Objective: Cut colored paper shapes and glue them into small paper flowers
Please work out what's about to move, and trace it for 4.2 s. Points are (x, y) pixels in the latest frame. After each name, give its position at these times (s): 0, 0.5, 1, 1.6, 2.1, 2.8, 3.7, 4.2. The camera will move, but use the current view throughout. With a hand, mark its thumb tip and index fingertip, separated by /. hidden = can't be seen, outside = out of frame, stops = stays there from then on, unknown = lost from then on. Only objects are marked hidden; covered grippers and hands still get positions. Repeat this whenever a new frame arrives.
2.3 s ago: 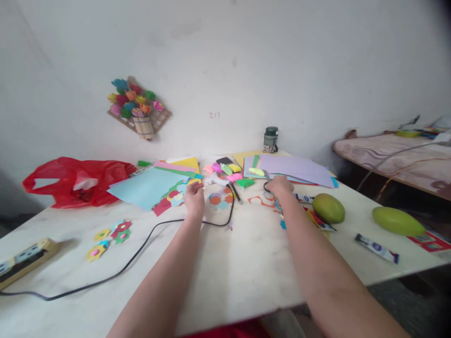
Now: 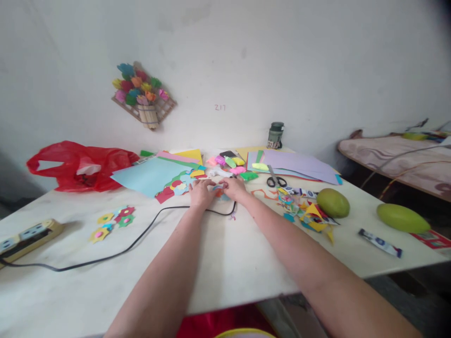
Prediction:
orange paper circle: (218, 192) (218, 186) (214, 181) (216, 181) (220, 185) (213, 180) stops
left hand: (218, 189)/(216, 186) (216, 181)/(214, 184) (213, 177)/(211, 182) (216, 178)/(212, 181) (221, 181)/(218, 184) (213, 177)/(210, 180) stops
right hand: (224, 187)/(219, 184) (222, 182)/(220, 176) (222, 180)/(218, 183) (226, 178)/(224, 180) (221, 181)/(226, 185) (241, 172)/(239, 172) (251, 173)/(246, 166) unknown

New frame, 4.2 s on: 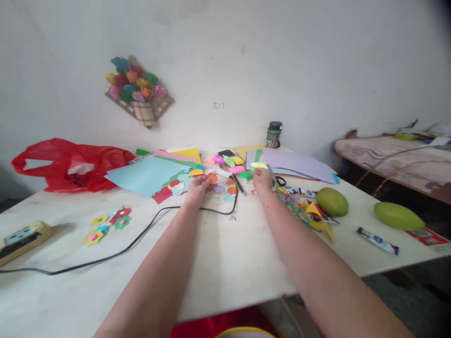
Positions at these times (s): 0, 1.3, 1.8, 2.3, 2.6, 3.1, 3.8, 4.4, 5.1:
pink clay packet: (238, 169) (238, 160) (232, 164) (225, 174) (220, 173) (222, 180) stops
orange paper circle: (211, 178) (215, 180) (217, 188) (219, 193) stops
left hand: (214, 179)/(210, 179) (218, 181)/(214, 183) (215, 188)/(215, 186) (222, 181)/(225, 172) (220, 177)/(217, 171) (219, 175)/(220, 174) stops

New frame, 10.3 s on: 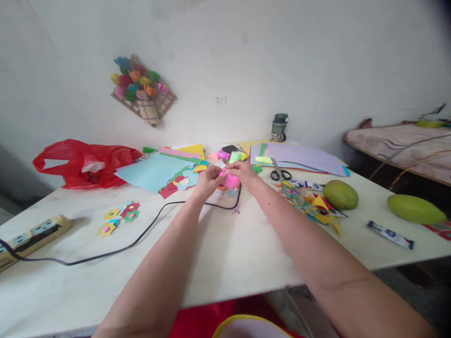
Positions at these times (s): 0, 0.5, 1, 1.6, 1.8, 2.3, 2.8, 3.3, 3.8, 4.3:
pink clay packet: (230, 180) (226, 185) (225, 187) (222, 185) (222, 186) (223, 186) (224, 187) (220, 185) stops
left hand: (229, 177)/(222, 174) (228, 178)/(222, 174) (229, 179)/(224, 175) (227, 177)/(222, 176) (227, 177)/(222, 176) (228, 177)/(223, 176) (230, 179)/(224, 177) (224, 175)/(219, 175) stops

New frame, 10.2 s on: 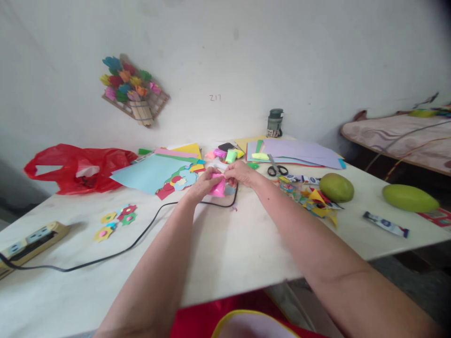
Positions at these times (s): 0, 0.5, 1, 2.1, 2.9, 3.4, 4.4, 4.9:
pink clay packet: (218, 186) (219, 187) (217, 187) (210, 182) (210, 180) (212, 178) (218, 186) (245, 163)
left hand: (223, 177)/(220, 175) (224, 178)/(222, 177) (223, 178)/(221, 178) (214, 170)/(211, 173) (211, 168)/(209, 170) (212, 168)/(210, 165) (221, 171)/(213, 166) (218, 174)/(213, 173)
right hand: (223, 178)/(225, 178) (224, 180)/(225, 177) (224, 175)/(225, 175) (225, 169)/(227, 168) (228, 158)/(229, 168) (230, 167)/(226, 166) (219, 181)/(228, 186) (250, 160)/(256, 167)

